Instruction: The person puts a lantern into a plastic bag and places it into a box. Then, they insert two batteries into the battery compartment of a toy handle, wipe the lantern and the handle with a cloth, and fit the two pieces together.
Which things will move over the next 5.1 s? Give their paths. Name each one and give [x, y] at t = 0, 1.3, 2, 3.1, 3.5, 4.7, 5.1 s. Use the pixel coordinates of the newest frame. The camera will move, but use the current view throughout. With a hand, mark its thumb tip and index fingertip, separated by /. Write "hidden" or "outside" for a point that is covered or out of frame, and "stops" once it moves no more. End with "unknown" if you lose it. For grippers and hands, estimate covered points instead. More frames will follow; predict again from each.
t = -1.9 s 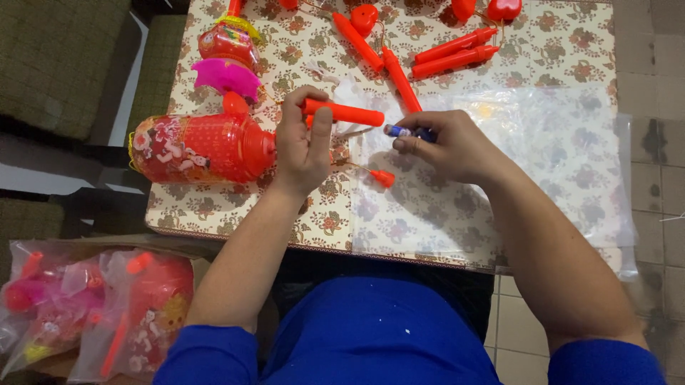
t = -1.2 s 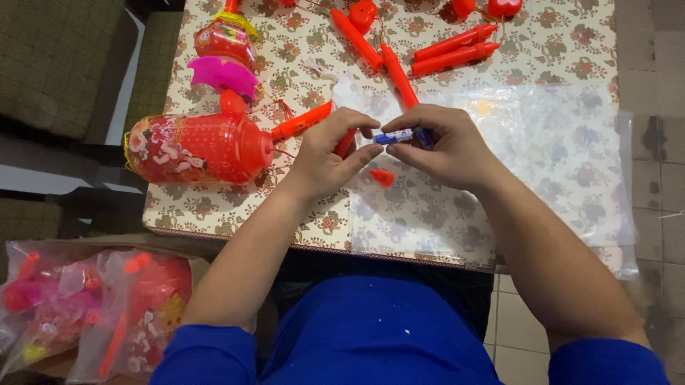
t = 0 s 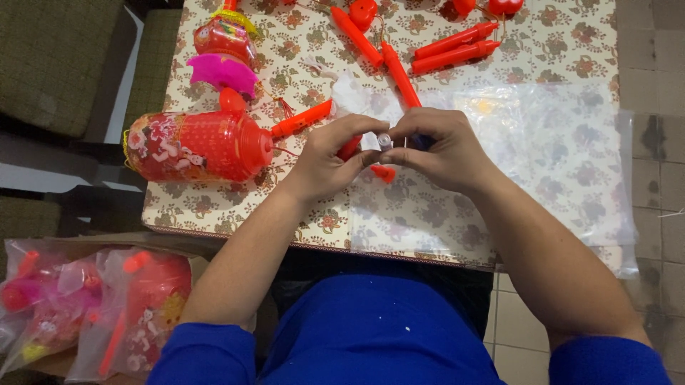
red tube handle: [349, 147] [316, 127] hidden [354, 122] [386, 123] [427, 138] [422, 137]
small red handle cap: [384, 173] [384, 173] [384, 173] [384, 173] [384, 173] [377, 142] [377, 145]
blue and white battery: [384, 141] [325, 125] hidden hidden hidden hidden hidden
blue and white battery: [421, 141] [346, 134] [334, 118] hidden hidden hidden hidden
left hand: [383, 151]/[387, 128] [326, 131]/[327, 119] [322, 134]/[329, 113] [322, 109]/[325, 97] [372, 139]/[352, 115] [384, 152]/[386, 133] [387, 152]/[385, 139]
right hand: [381, 157]/[386, 142] [344, 147]/[341, 137] [338, 137]/[331, 122] [409, 145]/[401, 126] [396, 142]/[392, 110] [418, 147]/[421, 128] [412, 144]/[416, 129]

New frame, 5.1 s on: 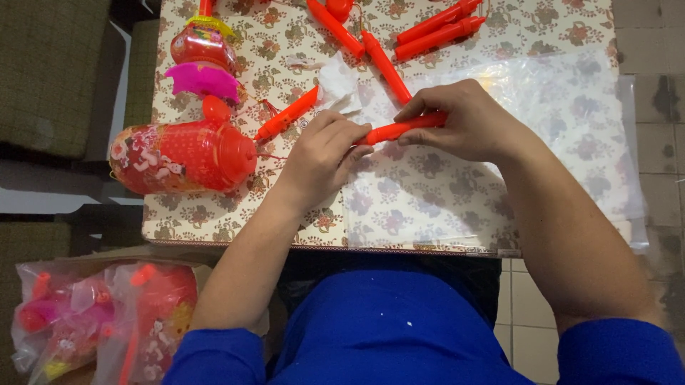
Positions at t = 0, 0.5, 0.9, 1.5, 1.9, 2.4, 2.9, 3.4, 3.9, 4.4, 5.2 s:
red tube handle: [408, 126] [406, 132] [404, 137] [404, 137] [403, 134] [402, 131] [402, 134] [400, 130] [398, 133] [395, 143] [390, 143]
small red handle cap: [364, 139] [367, 140] [368, 142] [369, 142] [367, 140] [363, 137] [364, 139] [363, 138] [363, 141] [362, 144] [350, 147]
white wiping cloth: [338, 83] [338, 83] [338, 83] [338, 83] [338, 83] [338, 83] [338, 83] [338, 83] [338, 83] [338, 83] [354, 83]
left hand: [373, 146]/[370, 132] [376, 148]/[369, 138] [378, 149]/[372, 140] [379, 151]/[374, 140] [378, 149]/[372, 138] [371, 146]/[364, 135] [371, 147]/[364, 137] [371, 148]/[363, 138] [375, 151]/[362, 143] [368, 152]/[359, 148] [342, 152]/[336, 147]
right hand: [398, 135]/[401, 119] [393, 142]/[398, 125] [390, 146]/[396, 129] [391, 135]/[399, 136] [393, 151]/[394, 123] [399, 147]/[397, 131] [389, 139]/[391, 133] [391, 143]/[387, 127] [387, 147]/[382, 125] [393, 132]/[386, 133] [373, 81]/[366, 77]

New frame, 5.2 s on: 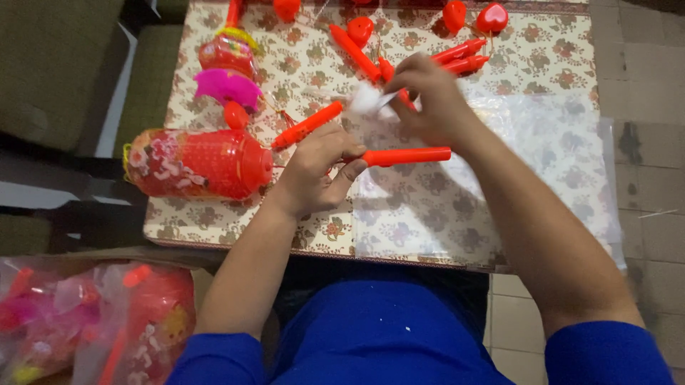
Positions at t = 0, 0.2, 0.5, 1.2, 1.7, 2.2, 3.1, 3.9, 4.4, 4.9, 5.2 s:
red tube handle: [412, 156] [413, 156] [418, 163] [406, 146] [405, 142] [405, 145] [404, 137] [405, 137] [402, 142] stops
small red handle cap: [368, 158] [376, 158] [384, 163] [371, 143] [374, 144] [372, 146] [369, 141] [361, 147] [367, 153] [376, 155] [378, 151]
white wiping cloth: [369, 101] [431, 90] [456, 105] [413, 147] [411, 144] [389, 143] [411, 135] [421, 135] [386, 148] [392, 149] [402, 143]
left hand: [366, 161]/[361, 156] [376, 163]/[368, 161] [382, 166]/[375, 166] [372, 144]/[370, 148] [376, 145]/[371, 150] [376, 144]/[370, 147] [380, 149]/[376, 134] [380, 149]/[373, 131] [387, 158]/[378, 142] [383, 158]/[381, 149] [383, 156]/[379, 149]
right hand: [391, 100]/[384, 96] [451, 95]/[450, 91] [477, 88]/[487, 75] [418, 142]/[407, 135] [416, 137]/[407, 131] [394, 151]/[386, 133] [412, 135]/[405, 122] [422, 137]/[412, 122] [391, 157]/[385, 139] [391, 158]/[388, 145] [406, 152]/[404, 139]

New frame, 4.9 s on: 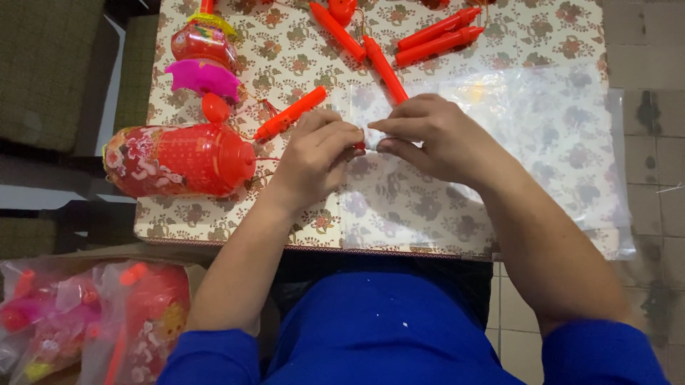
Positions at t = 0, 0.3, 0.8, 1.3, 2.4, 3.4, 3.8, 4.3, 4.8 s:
red tube handle: [390, 131] [391, 132] [392, 140] [388, 90] [392, 100] [395, 117] [391, 133] hidden hidden
small red handle cap: [360, 144] [362, 140] [371, 141] [341, 117] [359, 135] [358, 130] [359, 133] [370, 150] hidden
white wiping cloth: [374, 138] [385, 131] [389, 129] [445, 56] [417, 72] [411, 85] [392, 123] [379, 136] [382, 151]
left hand: [368, 147]/[365, 137] [368, 145]/[363, 137] [371, 143]/[370, 142] [344, 128]/[334, 121] [364, 145]/[352, 138] [361, 140]/[353, 133] [356, 138]/[356, 126] [370, 151]/[371, 144] [374, 149]/[371, 141]
right hand: [376, 146]/[372, 133] [392, 140]/[389, 126] [385, 138]/[394, 151] [458, 62]/[452, 32] [424, 77]/[404, 102] [428, 87]/[430, 116] [403, 128]/[394, 120] [378, 149]/[383, 151] [376, 168]/[367, 138]

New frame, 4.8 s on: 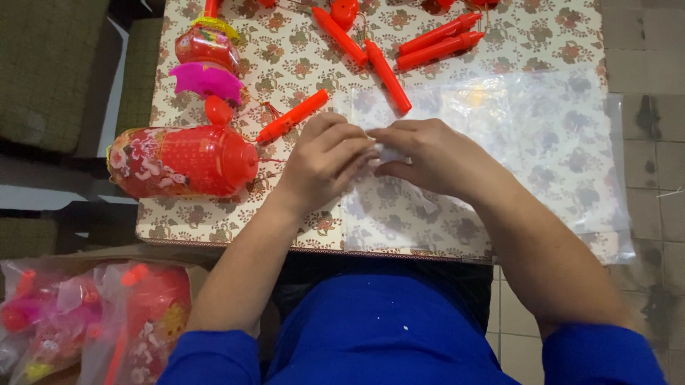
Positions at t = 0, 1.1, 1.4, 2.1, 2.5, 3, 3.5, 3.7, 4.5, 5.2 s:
red tube handle: hidden [416, 144] [413, 137] [410, 134] [409, 137] [411, 139] [409, 133] [413, 128] [416, 127] [444, 109]
small red handle cap: hidden hidden hidden hidden [373, 134] [374, 135] [375, 135] [375, 135] [374, 133] [390, 117]
white wiping cloth: [383, 153] [374, 144] [366, 140] [365, 136] [360, 137] [368, 146] [367, 141] [362, 141] [354, 140] [346, 126]
left hand: [375, 151]/[372, 143] [368, 148]/[370, 135] [364, 143]/[364, 128] [362, 143]/[366, 122] [360, 142]/[358, 138] [362, 146]/[363, 138] [362, 143]/[357, 140] [360, 144]/[353, 146] [354, 141]/[347, 145] [333, 131]/[337, 122]
right hand: [378, 170]/[368, 140] [393, 146]/[381, 125] [398, 137]/[390, 130] [393, 133]/[382, 124] [391, 138]/[383, 135] [406, 109]/[403, 146] [403, 116]/[407, 137] [393, 137]/[402, 119] [407, 141]/[411, 117] [443, 125]/[442, 110]

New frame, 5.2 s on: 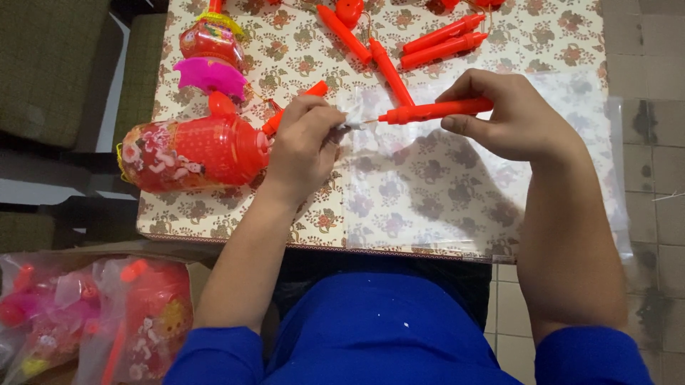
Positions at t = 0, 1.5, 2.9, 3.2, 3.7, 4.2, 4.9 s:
red tube handle: [447, 108] hidden [467, 160] stops
small red handle cap: [394, 115] [397, 146] hidden hidden hidden hidden hidden
white wiping cloth: [350, 123] [377, 113] [353, 137] [344, 168] [359, 148] [365, 123] [340, 161]
red heart ornament on a cord: hidden [333, 155] [354, 170] [353, 171] [352, 172] [353, 171] [342, 174]
left hand: [336, 129]/[341, 119] [342, 177]/[320, 138] [349, 185]/[336, 157] [348, 190]/[337, 157] [350, 187]/[334, 151] [349, 189]/[332, 148] [348, 188]/[326, 147]
right hand: [446, 124]/[446, 109] [394, 114]/[382, 106] [353, 147]/[364, 151] [349, 193]/[356, 178] [365, 157]/[354, 149] [382, 109]/[372, 106] [349, 172]/[344, 166]

